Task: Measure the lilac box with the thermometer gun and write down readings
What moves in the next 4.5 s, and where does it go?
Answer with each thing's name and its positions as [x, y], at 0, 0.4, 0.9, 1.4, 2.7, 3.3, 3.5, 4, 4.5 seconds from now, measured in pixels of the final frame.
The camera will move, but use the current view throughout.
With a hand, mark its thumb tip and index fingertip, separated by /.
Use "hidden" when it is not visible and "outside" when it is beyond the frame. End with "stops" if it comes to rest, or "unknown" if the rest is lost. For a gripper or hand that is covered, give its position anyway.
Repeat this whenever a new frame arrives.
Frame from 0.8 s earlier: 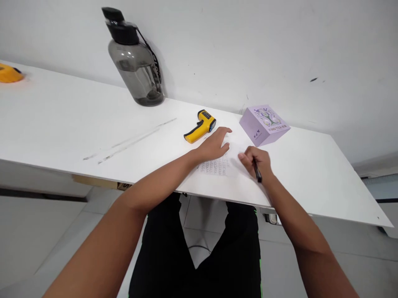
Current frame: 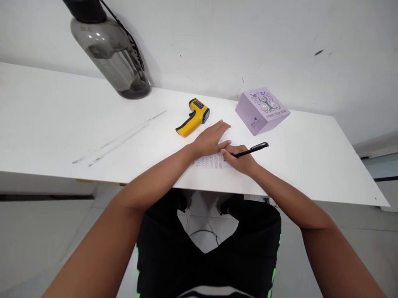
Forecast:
yellow and black thermometer gun: [196, 117] [196, 117] [196, 117] [196, 117] [196, 117] [196, 117] [196, 117] [196, 117] [206, 117]
black pen: [248, 151] [248, 150] [250, 151] [248, 150] [238, 154] [235, 151] [235, 152] [226, 150] [227, 149]
left hand: [231, 143]/[232, 129] [231, 143]/[232, 128] [231, 143]/[232, 128] [232, 143]/[232, 128] [228, 141]/[230, 132] [228, 140]/[231, 132] [228, 141]/[231, 132] [228, 141]/[231, 132] [221, 123]/[216, 110]
right hand: [220, 151]/[231, 160] [221, 149]/[232, 159] [222, 148]/[235, 158] [221, 149]/[235, 158] [232, 141]/[231, 136] [238, 142]/[234, 132] [238, 141]/[234, 132] [234, 141]/[232, 137] [259, 121]/[295, 104]

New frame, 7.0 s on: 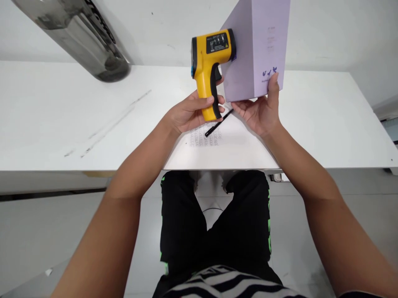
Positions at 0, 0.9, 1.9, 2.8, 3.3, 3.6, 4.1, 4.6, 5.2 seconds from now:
yellow and black thermometer gun: [207, 70] [210, 77] [210, 77] [201, 73] [195, 78] [195, 82] [195, 86] [196, 91] [196, 91]
lilac box: [256, 48] [255, 53] [254, 49] [267, 57] [257, 72] [255, 73] [258, 72] [260, 78] [260, 78]
left hand: [215, 97]/[219, 81] [217, 100]/[222, 86] [222, 106]/[223, 86] [210, 98]/[203, 91] [200, 93]/[187, 79] [199, 96]/[189, 84] [196, 98]/[189, 86] [199, 117]/[199, 111] [198, 116]/[199, 110]
right hand: [277, 69]/[256, 66] [274, 71]/[255, 71] [272, 73]/[253, 73] [255, 88]/[294, 58] [248, 96]/[279, 69] [247, 95]/[276, 72] [245, 99]/[275, 75] [224, 124]/[220, 124] [231, 122]/[230, 125]

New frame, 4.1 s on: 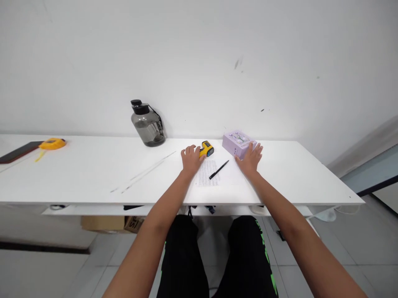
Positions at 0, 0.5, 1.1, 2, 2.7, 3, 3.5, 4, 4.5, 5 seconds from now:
black pen: [219, 170] [214, 173] [221, 171] [247, 180] [239, 170] [238, 172] stops
left hand: [204, 155]/[200, 149] [206, 167]/[206, 163] [205, 166]/[206, 163] [210, 168]/[206, 160] stops
right hand: [234, 156]/[249, 144] [223, 171]/[220, 171] [227, 169]/[226, 171] [229, 165]/[228, 169] [225, 165]/[226, 173] [222, 170]/[224, 179] [220, 173]/[223, 181] stops

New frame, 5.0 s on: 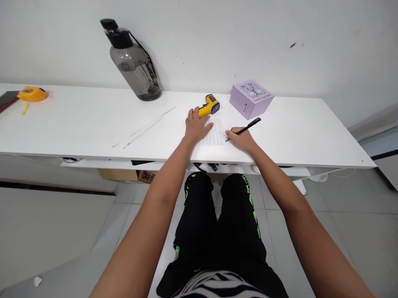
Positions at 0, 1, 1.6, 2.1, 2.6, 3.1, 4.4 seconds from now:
yellow and black thermometer gun: [209, 107] [209, 107] [209, 107] [209, 107] [212, 104] [211, 97] [224, 90]
lilac box: [251, 99] [251, 99] [251, 99] [251, 99] [251, 99] [248, 95] [256, 85]
black pen: [244, 129] [244, 129] [244, 129] [246, 134] [230, 127] [225, 126] [225, 126]
left hand: [212, 123]/[209, 117] [213, 123]/[209, 117] [213, 122]/[209, 117] [213, 122]/[205, 108] [216, 112]/[206, 110] [216, 106]/[204, 100] [218, 87]/[230, 98]
right hand: [226, 131]/[228, 140] [227, 130]/[229, 139] [228, 130]/[230, 139] [230, 123]/[230, 129] [235, 123]/[232, 115] [244, 104]/[263, 89] [279, 92]/[259, 91]

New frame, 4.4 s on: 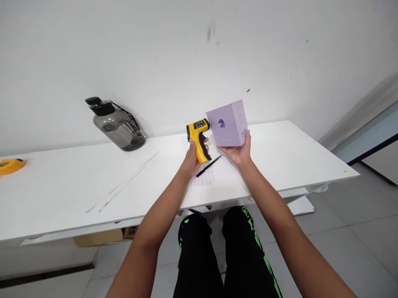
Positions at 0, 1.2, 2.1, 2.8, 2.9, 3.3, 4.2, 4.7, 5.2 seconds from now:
yellow and black thermometer gun: [198, 138] [200, 142] [200, 142] [201, 142] [201, 142] [201, 141] [194, 143] [196, 147] [196, 146]
lilac box: [228, 124] [221, 127] [221, 127] [221, 127] [221, 127] [221, 127] [227, 133] [224, 136] [222, 132]
left hand: [193, 136]/[207, 140] [196, 139]/[207, 141] [196, 137]/[208, 142] [196, 137]/[208, 142] [196, 137]/[208, 142] [197, 137]/[208, 142] [199, 148]/[192, 151] [200, 151]/[191, 150] [186, 149]/[187, 146]
right hand: [249, 128]/[232, 128] [234, 130]/[226, 134] [233, 131]/[226, 134] [233, 130]/[225, 134] [232, 130]/[225, 134] [232, 131]/[226, 133] [226, 138]/[241, 130] [220, 142]/[235, 132] [218, 142]/[232, 129]

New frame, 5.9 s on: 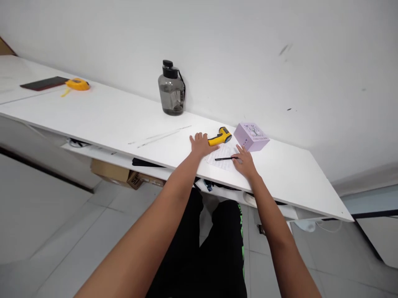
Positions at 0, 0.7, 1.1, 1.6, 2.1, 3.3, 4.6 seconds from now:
black pen: [226, 158] [228, 164] [245, 162] stops
right hand: [233, 160]/[230, 158] [228, 161]/[233, 165] [234, 154]/[229, 162] [230, 158]/[229, 168] [231, 159]/[230, 168] stops

